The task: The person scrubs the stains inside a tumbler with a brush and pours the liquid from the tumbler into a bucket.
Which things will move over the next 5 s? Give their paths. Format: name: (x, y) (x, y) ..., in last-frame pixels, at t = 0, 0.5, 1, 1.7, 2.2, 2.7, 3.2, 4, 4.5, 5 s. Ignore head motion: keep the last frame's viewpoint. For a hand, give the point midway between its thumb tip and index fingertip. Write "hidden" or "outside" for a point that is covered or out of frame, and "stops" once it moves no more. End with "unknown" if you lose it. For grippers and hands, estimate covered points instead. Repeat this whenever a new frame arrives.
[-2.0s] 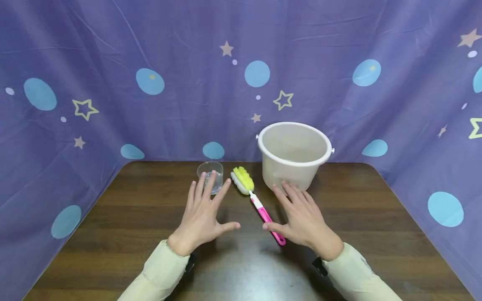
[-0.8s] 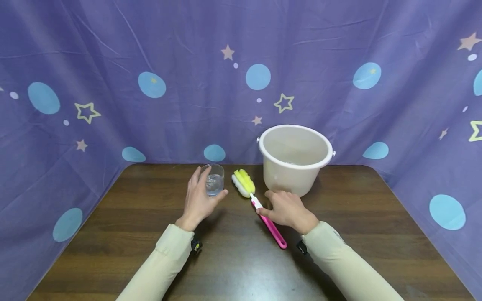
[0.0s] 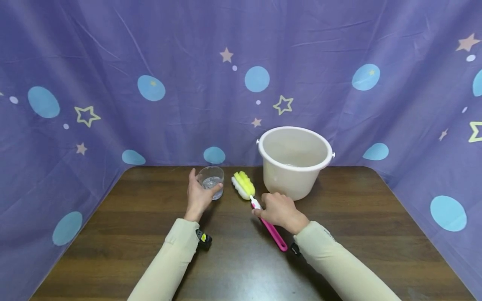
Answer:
sponge brush with pink handle: (256, 205) (256, 205) (257, 204) (261, 197) (262, 194) (259, 186) (249, 183) (240, 178) (237, 172) (229, 164)
right hand: (254, 211) (253, 218) (255, 218) (263, 206) (265, 201) (260, 194) (252, 191) (245, 183) (240, 173) (226, 159)

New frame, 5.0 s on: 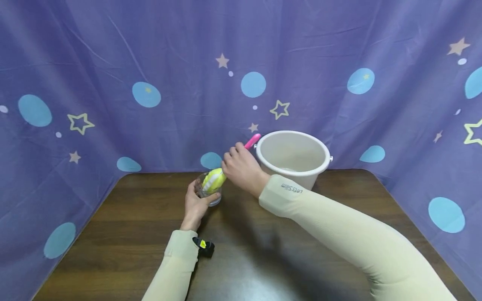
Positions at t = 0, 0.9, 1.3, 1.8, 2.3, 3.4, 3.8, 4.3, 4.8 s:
sponge brush with pink handle: (227, 169) (219, 167) (217, 170) (209, 173) (213, 168) (208, 173) (209, 172) (214, 169) (216, 170)
right hand: (224, 165) (215, 162) (213, 166) (198, 165) (203, 161) (199, 169) (198, 165) (206, 163) (208, 167)

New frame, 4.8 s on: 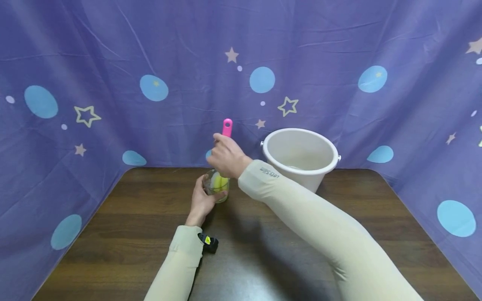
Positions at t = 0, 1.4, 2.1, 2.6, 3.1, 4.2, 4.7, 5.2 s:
sponge brush with pink handle: (222, 166) (225, 164) (220, 167) (221, 165) (224, 166) (221, 167) (220, 170) (214, 173)
right hand: (215, 163) (217, 159) (212, 163) (213, 159) (215, 162) (212, 162) (211, 168) (204, 167)

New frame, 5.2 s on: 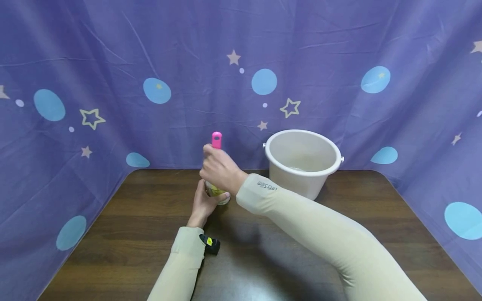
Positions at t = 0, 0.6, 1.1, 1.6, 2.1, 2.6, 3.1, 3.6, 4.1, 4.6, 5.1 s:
right hand: (206, 169) (213, 167) (214, 170) (209, 167) (215, 166) (213, 169) (207, 167) (215, 163) (214, 168) (207, 167) (213, 166)

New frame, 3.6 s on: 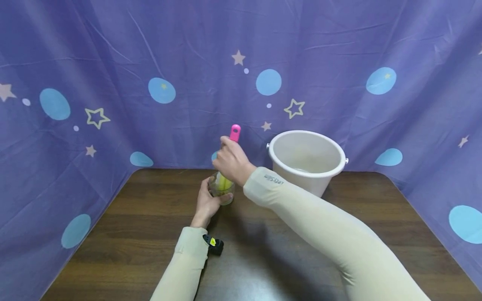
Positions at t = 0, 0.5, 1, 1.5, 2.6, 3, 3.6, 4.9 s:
right hand: (218, 163) (217, 168) (210, 167) (217, 167) (213, 166) (218, 166) (217, 171) (227, 169)

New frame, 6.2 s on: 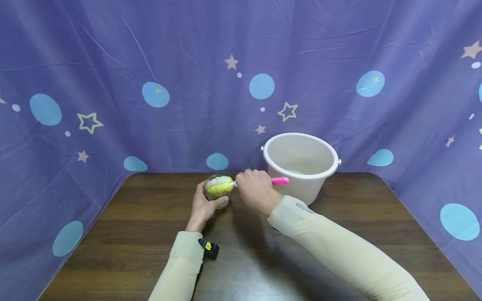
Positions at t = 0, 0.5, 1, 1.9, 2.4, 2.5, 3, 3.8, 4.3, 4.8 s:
sponge brush with pink handle: (237, 184) (240, 185) (240, 186) (243, 187) (243, 188) (243, 188) (243, 187) (245, 186) (246, 190) (246, 190)
right hand: (239, 185) (243, 189) (243, 190) (243, 191) (243, 190) (242, 190) (243, 190) (247, 191) (247, 194) (247, 195)

